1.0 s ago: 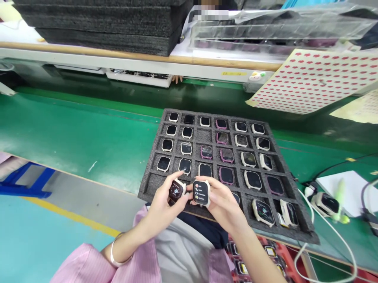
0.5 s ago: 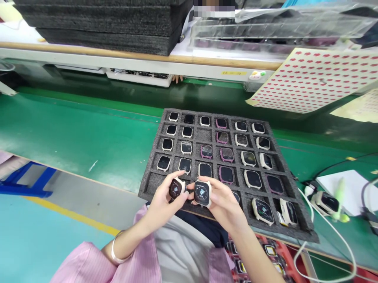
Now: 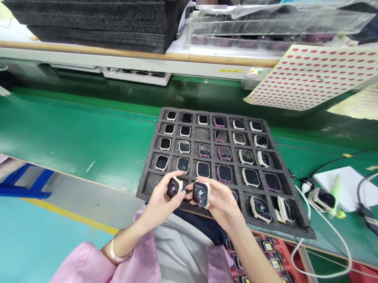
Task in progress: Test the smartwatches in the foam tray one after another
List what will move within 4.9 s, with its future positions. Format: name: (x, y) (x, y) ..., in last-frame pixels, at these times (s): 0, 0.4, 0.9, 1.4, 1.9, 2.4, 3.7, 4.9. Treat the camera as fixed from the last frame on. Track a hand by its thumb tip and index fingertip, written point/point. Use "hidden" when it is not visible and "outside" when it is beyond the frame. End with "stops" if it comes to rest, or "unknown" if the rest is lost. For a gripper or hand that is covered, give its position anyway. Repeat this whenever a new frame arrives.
white smartwatch: (174, 187) (176, 190) (174, 189) (175, 190) (174, 190) (172, 186) (171, 188) (157, 183)
white smartwatch: (201, 194) (200, 194) (200, 197) (200, 197) (200, 196) (200, 193) (199, 190) (175, 191)
cream smartwatch: (234, 196) (234, 196) (234, 196) (234, 196) (234, 196) (234, 196) (234, 196) (222, 197)
left hand: (184, 192)/(183, 174) (185, 194)/(184, 176) (183, 194)/(183, 176) (183, 195)/(183, 177) (182, 195)/(182, 176) (182, 190)/(178, 170) (170, 190)/(175, 173) (165, 190)/(163, 168)
right hand: (208, 194)/(197, 179) (207, 195)/(198, 179) (206, 198)/(196, 182) (205, 198)/(195, 182) (205, 198)/(195, 181) (206, 194)/(196, 177) (199, 191)/(197, 173) (220, 192)/(219, 183)

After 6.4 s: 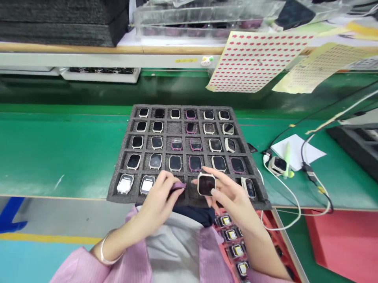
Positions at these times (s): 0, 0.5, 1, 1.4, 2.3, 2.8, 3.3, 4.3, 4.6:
left hand: (180, 187)/(182, 186) (191, 188)/(188, 172) (190, 188)/(187, 171) (187, 192)/(189, 176) (187, 194)/(188, 176) (187, 193)/(187, 177) (187, 192)/(187, 176) (181, 188)/(186, 173) (185, 188)/(187, 173)
right hand: (208, 188)/(204, 169) (215, 187)/(205, 172) (214, 190)/(205, 173) (208, 192)/(202, 174) (207, 194)/(202, 177) (207, 192)/(202, 175) (208, 193)/(203, 176) (207, 186)/(203, 169) (208, 186)/(202, 170)

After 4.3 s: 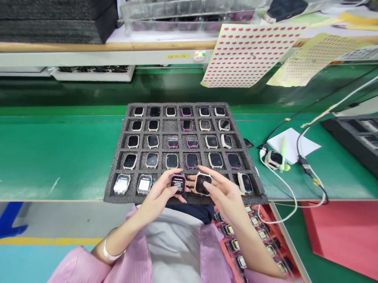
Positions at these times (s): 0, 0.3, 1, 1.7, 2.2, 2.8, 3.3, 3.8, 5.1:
purple smartwatch: (178, 184) (178, 184) (176, 184) (158, 180) stops
cream smartwatch: (203, 184) (203, 185) (217, 184) (257, 179) (228, 185) (230, 175) (213, 183) (209, 185) (208, 185)
cream smartwatch: hidden hidden hidden (209, 192) (201, 189) (188, 176) (186, 181) (186, 183) (184, 184)
left hand: (178, 185)/(182, 170) (181, 185)/(183, 171) (185, 191)/(180, 168) (198, 197)/(193, 179) (206, 192)/(204, 193) (194, 175)/(192, 162) (195, 184)/(193, 168) (194, 186)/(193, 169) (192, 187)/(192, 172)
right hand: (204, 182)/(199, 166) (204, 182)/(198, 167) (217, 198)/(219, 165) (248, 182)/(268, 167) (238, 192)/(238, 168) (235, 182)/(234, 163) (222, 187)/(212, 169) (215, 187)/(208, 170) (212, 189)/(205, 173)

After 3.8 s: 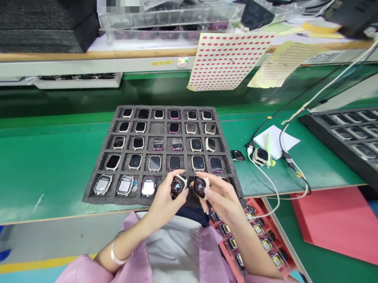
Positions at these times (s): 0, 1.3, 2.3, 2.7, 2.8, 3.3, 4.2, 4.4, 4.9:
cream smartwatch: (178, 186) (176, 188) (179, 188) (175, 186) (174, 187) (176, 184) (175, 184) (175, 184) (186, 188)
left hand: (186, 189)/(184, 172) (184, 191)/(183, 175) (185, 190)/(184, 171) (186, 191)/(182, 174) (188, 191)/(181, 176) (176, 186)/(178, 169) (179, 181)/(178, 169) (181, 183)/(178, 167) (183, 196)/(184, 184)
right hand: (205, 188)/(198, 172) (203, 191)/(196, 175) (206, 186)/(198, 168) (210, 183)/(200, 169) (209, 184)/(200, 168) (204, 187)/(199, 168) (212, 186)/(211, 171) (227, 185)/(225, 181) (219, 186)/(223, 177)

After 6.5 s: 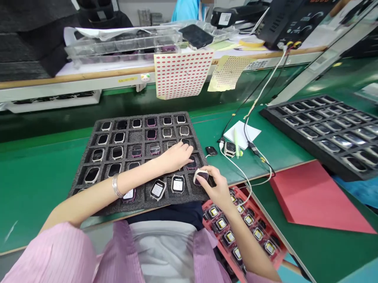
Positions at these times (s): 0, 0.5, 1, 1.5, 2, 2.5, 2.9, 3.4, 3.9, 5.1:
cream smartwatch with yellow tag: (201, 178) (202, 196) (216, 189) (200, 174) (194, 175) (197, 183) stops
purple smartwatch: (192, 164) (191, 178) (189, 176) (167, 162) (166, 168) (167, 173) stops
left hand: (193, 159)/(189, 154) (195, 177)/(187, 171) (194, 174)/(189, 168) (173, 156)/(174, 157) (172, 173)/(173, 161) (172, 178)/(176, 164) (172, 178)/(176, 167) stops
right hand: (197, 175)/(198, 173) (197, 197)/(197, 186) (212, 184)/(218, 186) (201, 171)/(197, 162) (198, 178)/(193, 165) (202, 180)/(193, 166) (201, 180)/(191, 169) stops

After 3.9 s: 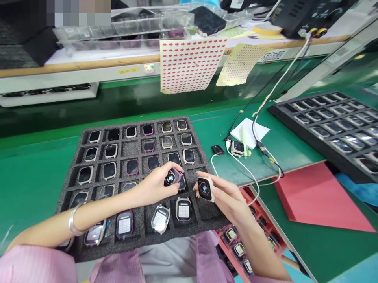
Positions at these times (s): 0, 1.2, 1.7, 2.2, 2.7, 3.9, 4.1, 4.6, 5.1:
right hand: (211, 186)/(199, 173) (210, 186)/(199, 173) (201, 199)/(198, 166) (203, 194)/(204, 168) (210, 194)/(200, 170) (209, 195)/(201, 178) (209, 192)/(202, 177) stops

